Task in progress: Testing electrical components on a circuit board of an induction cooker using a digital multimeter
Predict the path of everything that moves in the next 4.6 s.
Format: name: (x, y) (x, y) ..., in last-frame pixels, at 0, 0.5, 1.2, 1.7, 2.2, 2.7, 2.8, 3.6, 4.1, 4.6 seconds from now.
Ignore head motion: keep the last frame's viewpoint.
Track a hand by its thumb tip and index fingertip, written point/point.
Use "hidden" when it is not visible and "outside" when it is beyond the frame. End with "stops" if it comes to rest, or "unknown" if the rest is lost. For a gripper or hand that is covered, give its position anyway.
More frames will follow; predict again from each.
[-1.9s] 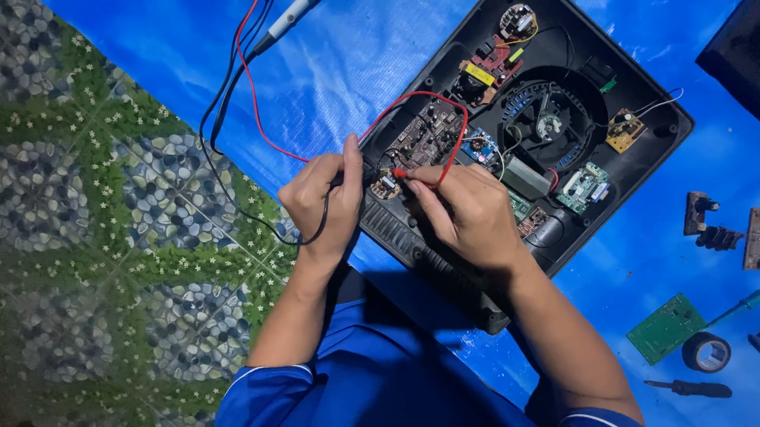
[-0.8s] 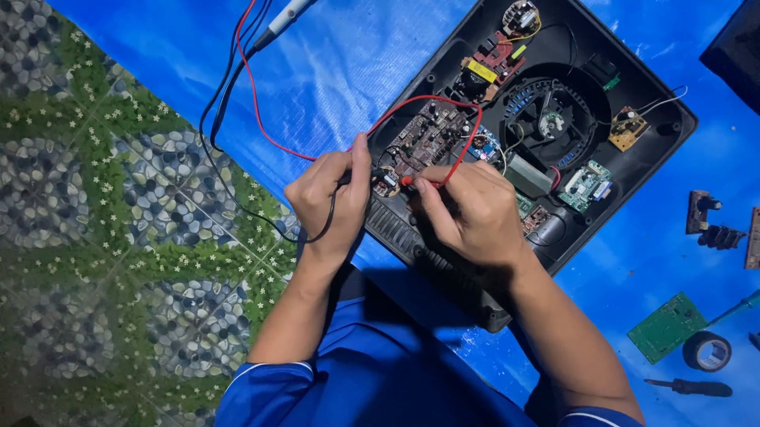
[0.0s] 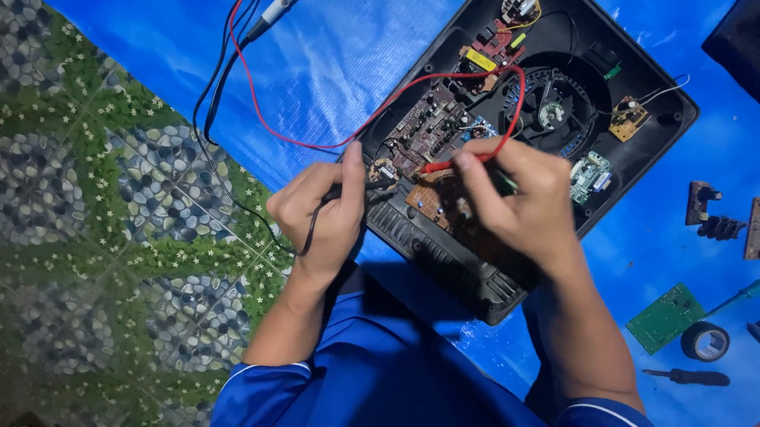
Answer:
red multimeter probe: (449, 164) (486, 182) (446, 181) (448, 184) (446, 185) (446, 185) (447, 184) (448, 186) (454, 181) (452, 177)
black multimeter probe: (366, 187) (380, 201) (388, 207) (392, 210) (394, 209) (399, 215) (398, 216) (402, 216) (397, 211) (380, 197)
left hand: (353, 142)/(357, 190) (373, 168)/(369, 192) (382, 175)/(377, 194) (385, 171)/(389, 207) (389, 169)/(390, 209) (396, 173)/(393, 214) (397, 174)/(393, 215) (404, 174)/(396, 214) (393, 172)/(391, 212) (394, 157)/(390, 200)
right hand: (465, 158)/(459, 155) (494, 187)/(496, 169) (449, 189)/(449, 177) (451, 189)/(443, 178) (448, 193)/(440, 179) (445, 194)/(441, 178) (444, 192)/(441, 177) (447, 193)/(442, 179) (454, 187)/(447, 170) (452, 183)/(447, 172)

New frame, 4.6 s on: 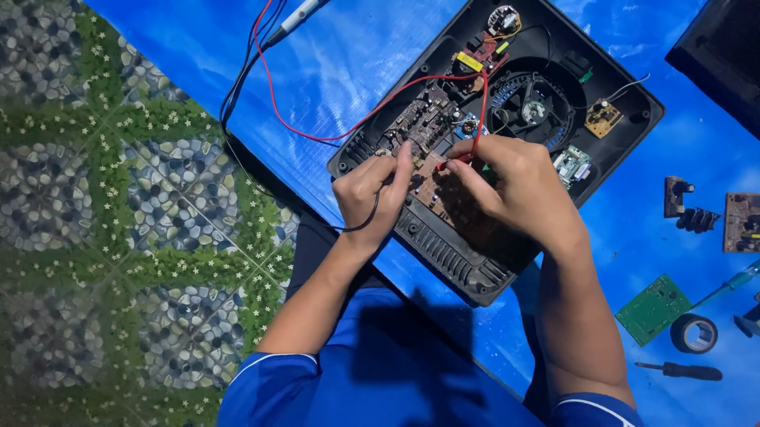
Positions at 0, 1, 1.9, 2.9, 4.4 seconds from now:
red multimeter probe: (456, 161) (451, 166) (452, 167) (470, 166) (457, 163)
right hand: (456, 166)/(452, 157) (447, 169)/(447, 162) (449, 169)/(449, 166) (471, 172)/(465, 163) (453, 173)/(450, 162)

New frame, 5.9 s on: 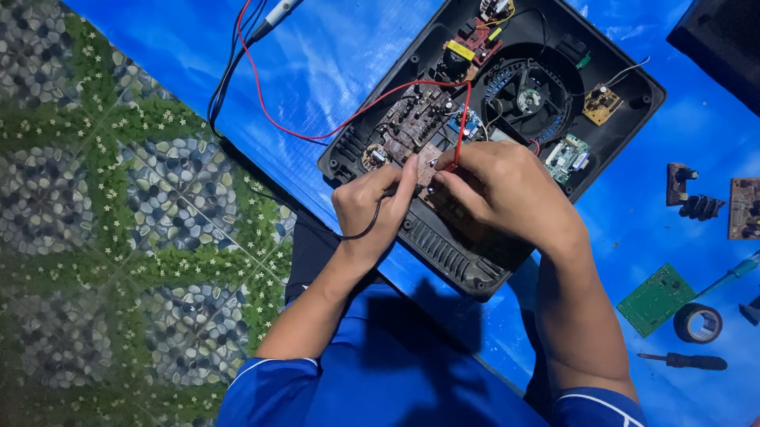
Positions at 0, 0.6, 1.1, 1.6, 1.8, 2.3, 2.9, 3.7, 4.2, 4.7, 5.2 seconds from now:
red multimeter probe: (449, 168) (431, 171) (427, 172) (429, 172) (443, 167) stops
black multimeter probe: (397, 191) (367, 188) (370, 187) (372, 188) (379, 192) (390, 192) (390, 189) (392, 193) (394, 192) stops
left hand: (412, 156)/(406, 191) (382, 152)/(380, 187) (384, 152)/(383, 186) (388, 152)/(386, 187) (393, 157)/(390, 193) (406, 156)/(402, 191) (406, 153)/(401, 191) (411, 158)/(404, 193) stops
right hand: (446, 179)/(443, 171) (428, 182)/(425, 172) (424, 182)/(421, 172) (425, 182)/(422, 172) (437, 176)/(431, 166) (443, 176)/(437, 167) (440, 176)/(436, 165) (441, 176)/(441, 173) (439, 175)/(439, 170) (442, 177)/(440, 171) (443, 175)/(446, 174)

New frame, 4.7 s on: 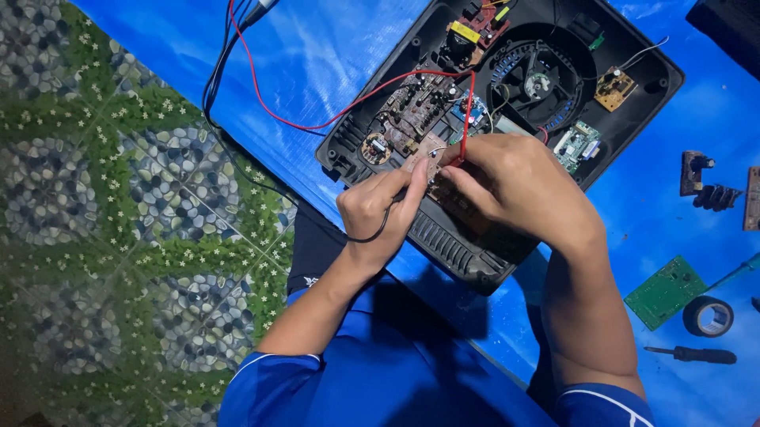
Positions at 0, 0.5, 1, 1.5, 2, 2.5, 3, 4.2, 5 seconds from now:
red multimeter probe: (456, 161) (457, 162) (456, 164) (455, 163) (456, 165) (457, 164) (457, 166) (461, 164) (471, 172)

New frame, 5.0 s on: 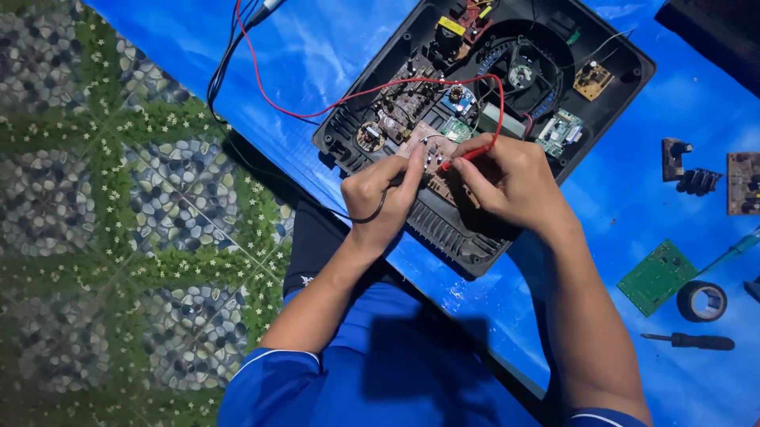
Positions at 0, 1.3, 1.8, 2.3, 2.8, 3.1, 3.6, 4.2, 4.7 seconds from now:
red multimeter probe: (465, 158) (477, 137) stops
right hand: (461, 165)/(457, 154) (466, 139)/(462, 137) stops

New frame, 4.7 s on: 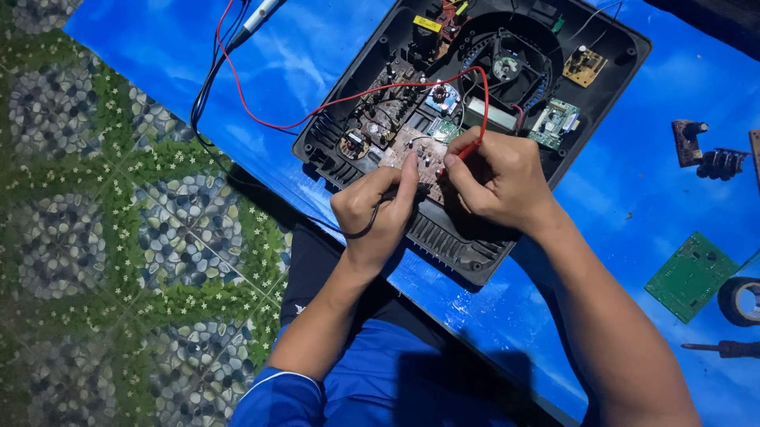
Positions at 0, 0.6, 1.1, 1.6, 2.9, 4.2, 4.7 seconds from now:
red multimeter probe: (462, 154) (465, 155) (467, 155) (468, 155) (470, 156) (499, 167) (499, 172)
right hand: (452, 154)/(449, 155) (453, 155)/(450, 156) (455, 155)/(451, 157) (457, 155)/(453, 157) (456, 158)/(455, 162) (492, 173)/(481, 170) (486, 180)/(480, 167)

